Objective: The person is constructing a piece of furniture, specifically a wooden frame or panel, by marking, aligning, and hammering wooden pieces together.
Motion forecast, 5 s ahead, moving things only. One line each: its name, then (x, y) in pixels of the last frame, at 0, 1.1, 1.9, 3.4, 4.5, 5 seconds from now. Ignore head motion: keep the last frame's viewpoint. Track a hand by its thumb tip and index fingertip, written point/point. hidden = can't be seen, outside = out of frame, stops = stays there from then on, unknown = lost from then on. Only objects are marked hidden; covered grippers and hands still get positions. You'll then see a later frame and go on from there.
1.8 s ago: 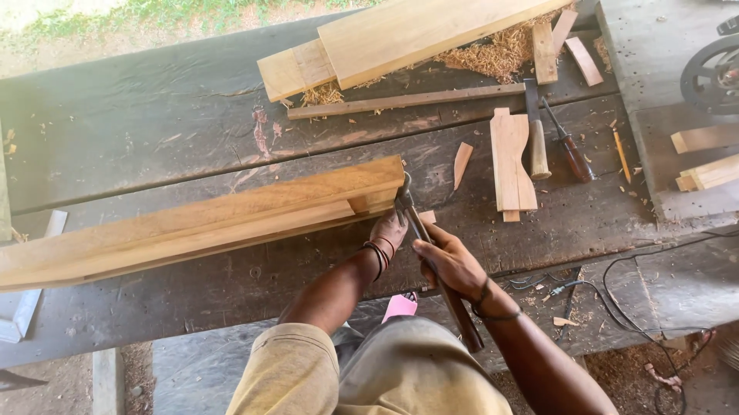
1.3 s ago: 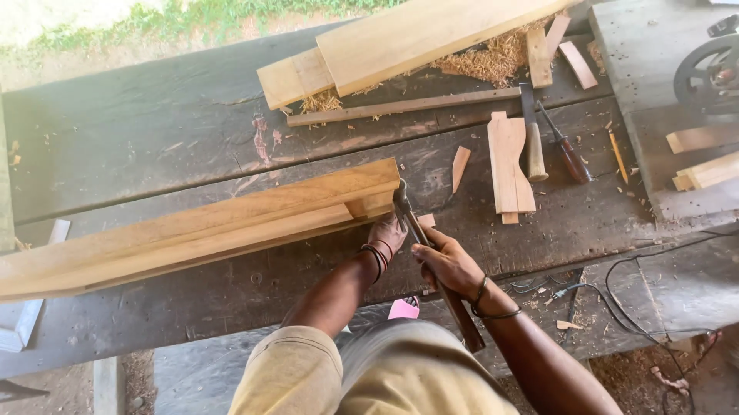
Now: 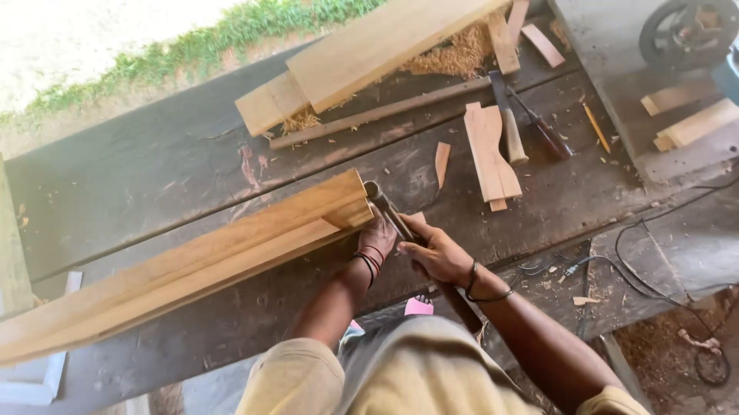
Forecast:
claw hammer with dark handle: (418, 248) (418, 264) (416, 264) (187, 391) outside outside
framed wooden panel: (196, 267) (196, 269) (201, 273) (222, 261) (222, 261) (233, 273)
left hand: (391, 239)/(392, 221) (390, 222)/(395, 201) (393, 228)/(394, 207) outside (82, 383)/(67, 354) (76, 366)/(72, 351)
right hand: (399, 249)/(390, 221) (400, 257)/(393, 229) (398, 257)/(391, 226) (180, 401)/(176, 377) outside outside

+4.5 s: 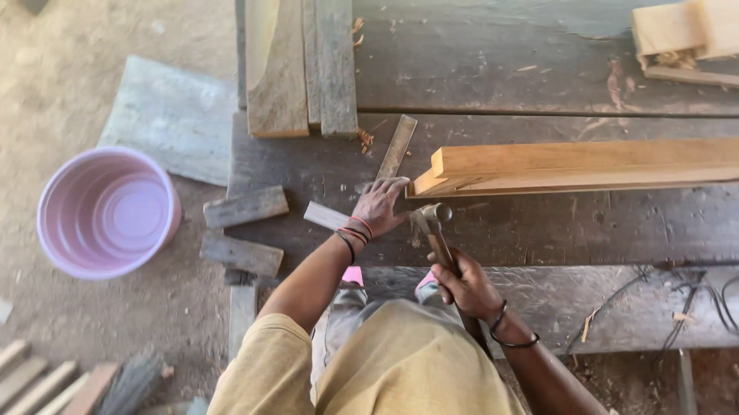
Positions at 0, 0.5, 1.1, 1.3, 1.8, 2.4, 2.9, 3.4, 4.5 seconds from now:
claw hammer with dark handle: (450, 271) (398, 243) (394, 240) (388, 242) (385, 240) (384, 241) (386, 236) (382, 236) (377, 248)
framed wooden panel: (589, 167) (612, 177) (625, 180) (618, 185) (604, 188) (590, 175) (574, 172) (561, 164) (560, 173)
left hand: (408, 213)/(406, 178) (396, 193)/(398, 177) (401, 186)/(401, 171) (399, 184)/(400, 169) (398, 187)/(393, 172) (394, 182)/(391, 166) stops
right hand: (436, 268)/(431, 258) (387, 227)/(386, 224) (385, 223)/(384, 221) (384, 222)/(383, 214) (382, 216)/(380, 210) (378, 220)/(377, 218) (379, 214)/(380, 200) (371, 220)/(373, 205) (372, 223)/(371, 217)

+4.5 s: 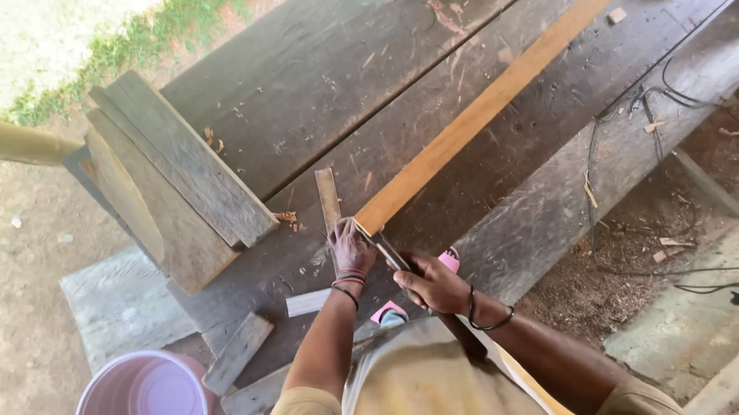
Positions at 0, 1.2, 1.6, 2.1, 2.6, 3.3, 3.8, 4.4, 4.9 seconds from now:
claw hammer with dark handle: (420, 288) (421, 289) (419, 298) (410, 299) (409, 307) (411, 304) (401, 307) (405, 308) (442, 309)
framed wooden panel: (485, 110) (466, 116) (461, 117) (437, 122) (429, 124) (419, 125) (417, 127) (427, 116) (423, 107)
left hand: (380, 230)/(369, 222) (374, 233)/(364, 223) (372, 235)/(360, 227) (365, 242)/(351, 232) (358, 246)/(340, 236) (355, 248)/(339, 240) (354, 246)/(342, 241) (355, 245)/(342, 235) (356, 244)/(341, 244)
right hand: (400, 274)/(393, 269) (397, 280)/(385, 275) (394, 285)/(386, 282) (389, 292)/(378, 292) (384, 299)/(376, 298) (388, 299)/(369, 285) (381, 294)/(381, 300) (384, 300)/(366, 281) (426, 314)/(405, 292)

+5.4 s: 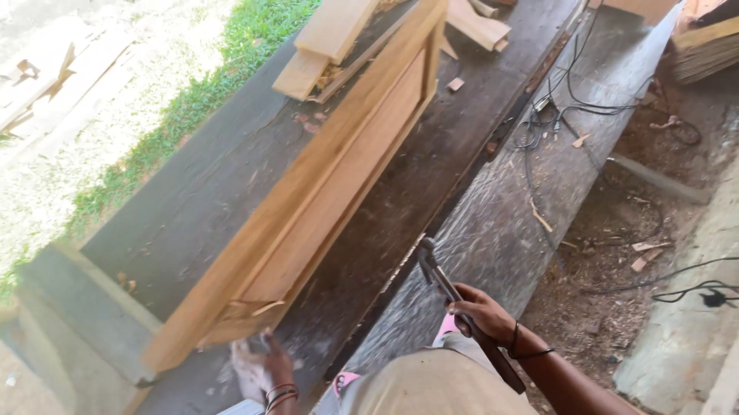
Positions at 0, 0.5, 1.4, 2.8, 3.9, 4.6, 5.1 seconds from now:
claw hammer with dark handle: (466, 311) (585, 241) (559, 50) (536, 26) (539, 20) (542, 14) (543, 13)
framed wooden panel: (329, 184) (329, 184) (327, 198) (345, 204) (342, 190) (344, 184) (348, 180)
left hand: (271, 326)/(242, 341) (472, 248)/(466, 235) (443, 96)/(440, 83) (454, 109)/(447, 99) stops
right hand: (451, 306)/(442, 296) (582, 228)/(562, 223) (549, 46)/(532, 55) (517, 30)/(498, 40) (519, 26)/(498, 36) (522, 23)/(500, 31) (523, 23)/(501, 30)

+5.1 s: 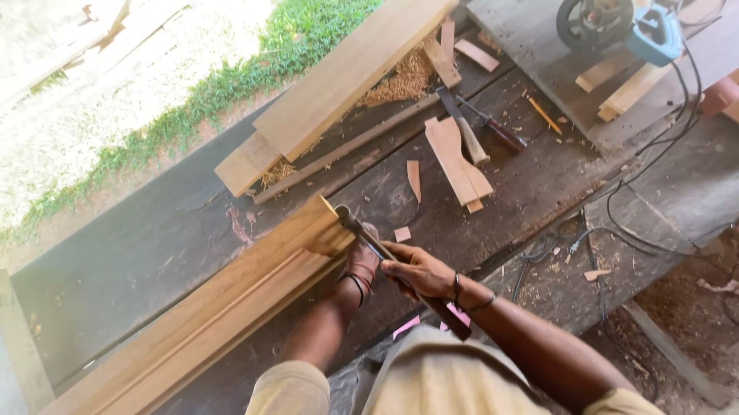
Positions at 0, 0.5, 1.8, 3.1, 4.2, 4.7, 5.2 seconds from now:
claw hammer with dark handle: (400, 269) (397, 267) (426, 252) (406, 293) stops
framed wooden panel: (191, 323) (192, 321) (144, 366) (106, 377) outside outside (71, 397)
left hand: (372, 242)/(370, 227) (371, 242)/(370, 226) (174, 358)/(92, 378) (115, 403)/outside outside outside (125, 345)/(101, 310)
right hand: (383, 261)/(371, 244) (381, 263)/(370, 246) (435, 266)/(438, 242) (136, 336)/(138, 270) (153, 334)/(159, 292) (148, 369)/(163, 359) (211, 380)/(215, 373)

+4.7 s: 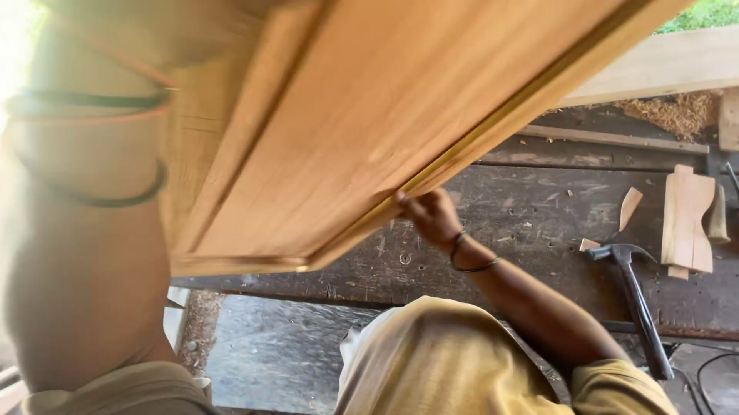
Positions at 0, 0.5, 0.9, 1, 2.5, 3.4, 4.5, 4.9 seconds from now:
claw hammer with dark handle: (639, 305) (639, 305) (642, 296) (639, 293) (678, 258) outside outside outside
framed wooden panel: (369, 115) (436, 172) (436, 181) (446, 182) (503, 214) (492, 213) (498, 209) (500, 211)
left hand: (347, 67)/outside (467, 163)/(481, 119) (473, 182)/(479, 151) (477, 184)/(483, 151) (542, 185)/(554, 149) (530, 179)/(539, 146) (530, 170)/(539, 158) (531, 175)/(542, 158)
right hand: (400, 194)/(395, 194) (395, 240)/(387, 236) (612, 288)/(631, 284) (626, 300)/(648, 299) (631, 239)/(616, 233) outside outside outside

